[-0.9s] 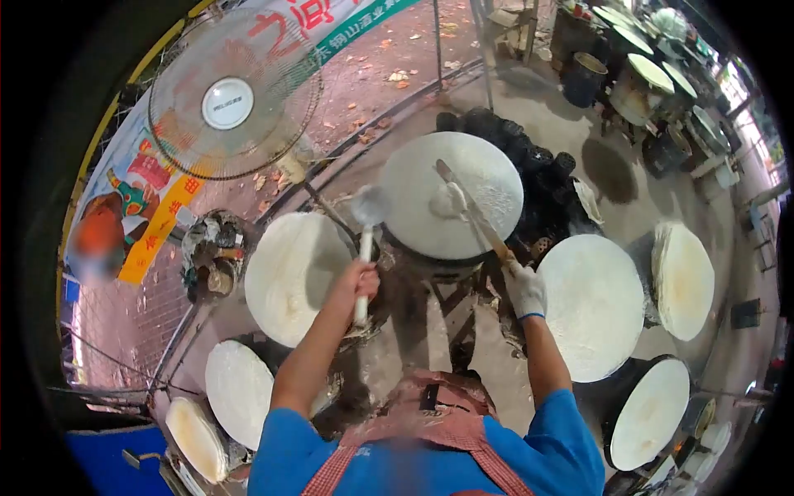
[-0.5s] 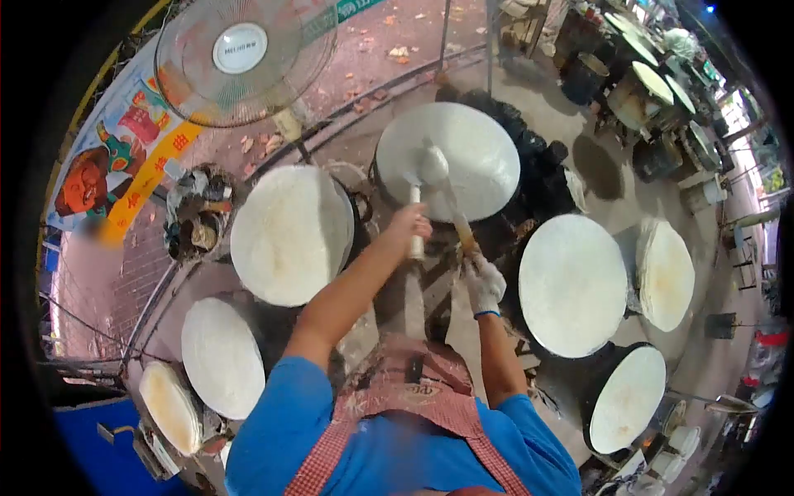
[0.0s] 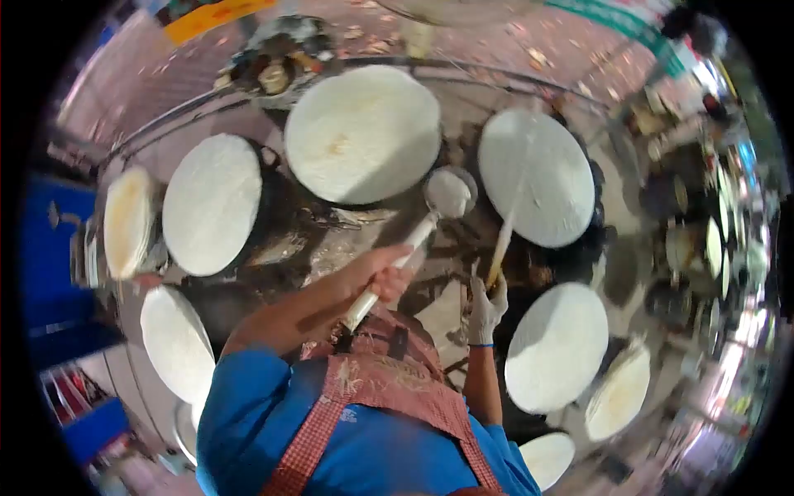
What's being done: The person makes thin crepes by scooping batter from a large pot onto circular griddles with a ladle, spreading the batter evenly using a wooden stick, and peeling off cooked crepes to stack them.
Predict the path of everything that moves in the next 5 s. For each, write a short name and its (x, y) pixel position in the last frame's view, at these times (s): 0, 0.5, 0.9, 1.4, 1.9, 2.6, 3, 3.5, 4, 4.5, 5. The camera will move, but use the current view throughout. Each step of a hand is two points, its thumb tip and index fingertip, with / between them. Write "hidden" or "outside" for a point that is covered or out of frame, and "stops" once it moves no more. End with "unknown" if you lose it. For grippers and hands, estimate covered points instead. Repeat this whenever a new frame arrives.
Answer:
metal ladle with white handle: (413, 242) (279, 312) (255, 309) (268, 313) (402, 356) (420, 389) (395, 399) (423, 464) (426, 494) (414, 492) (392, 467)
long flat wooden spreading stick: (510, 217) (453, 118) (431, 122) (632, 254) (724, 373) (622, 360) (544, 437) outside outside (479, 485) (560, 471)
thin pale crepe with lightly browned center: (362, 135) (362, 135) (357, 136) (375, 128) (666, 419) (621, 405) (614, 411) stops
left hand: (409, 248)/(421, 253) (275, 323)/(281, 324) (249, 322)/(260, 321) (260, 322)/(247, 343) (385, 359)/(403, 363) (402, 397)/(418, 398) (374, 402)/(384, 412) (412, 465)/(420, 466) (418, 495)/outside (405, 493)/(413, 494) (380, 464)/(378, 474)
right hand: (480, 279)/(491, 266) (426, 162)/(429, 167) (393, 170)/(395, 173) (444, 146)/(442, 144) (704, 421)/(705, 418) (605, 396)/(611, 399) (502, 472)/(500, 467) outside outside outside outside

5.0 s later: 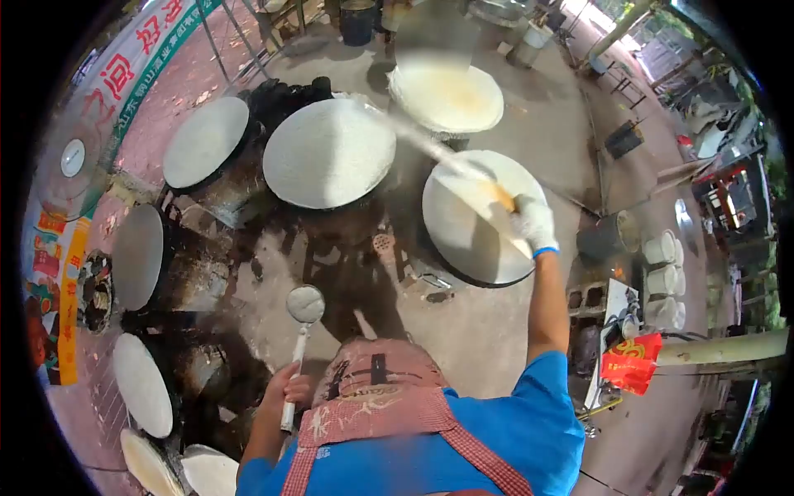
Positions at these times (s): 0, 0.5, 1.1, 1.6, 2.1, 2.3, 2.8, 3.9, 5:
metal ladle with white handle: (299, 350) (282, 323) (282, 298) (284, 291) (295, 428) outside (395, 495) outside (100, 286)
long flat wooden spreading stick: (444, 156) (537, 38) (523, 68) (514, 86) (318, 176) (239, 431) outside outside (128, 213)
thin crepe with two golden spots: (481, 202) (579, 139) (477, 51) (446, 96) hidden hidden hidden hidden (269, 92)
left hand: (294, 360)/(294, 368) (281, 333)/(278, 350) (280, 314)/(289, 305) (280, 306)/(290, 294) (304, 427)/(314, 427) outside (397, 494)/(399, 490) outside (106, 288)/(107, 287)
right hand: (515, 210)/(519, 205) (602, 91)/(606, 87) (530, 15)/(535, 19) (486, 105)/(486, 116) (323, 187)/(319, 180) (255, 386)/(249, 379) outside outside (164, 202)/(164, 195)

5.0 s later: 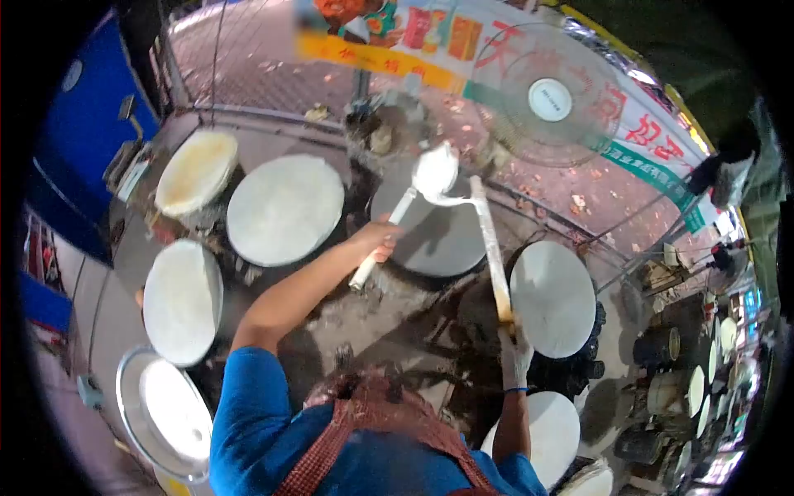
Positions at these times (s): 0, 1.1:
metal ladle with white handle: (402, 208) (349, 230)
long flat wooden spreading stick: (493, 254) (443, 212)
left hand: (401, 229)/(401, 219) (331, 266)/(333, 239)
right hand: (503, 330)/(510, 321) (435, 250)/(440, 247)

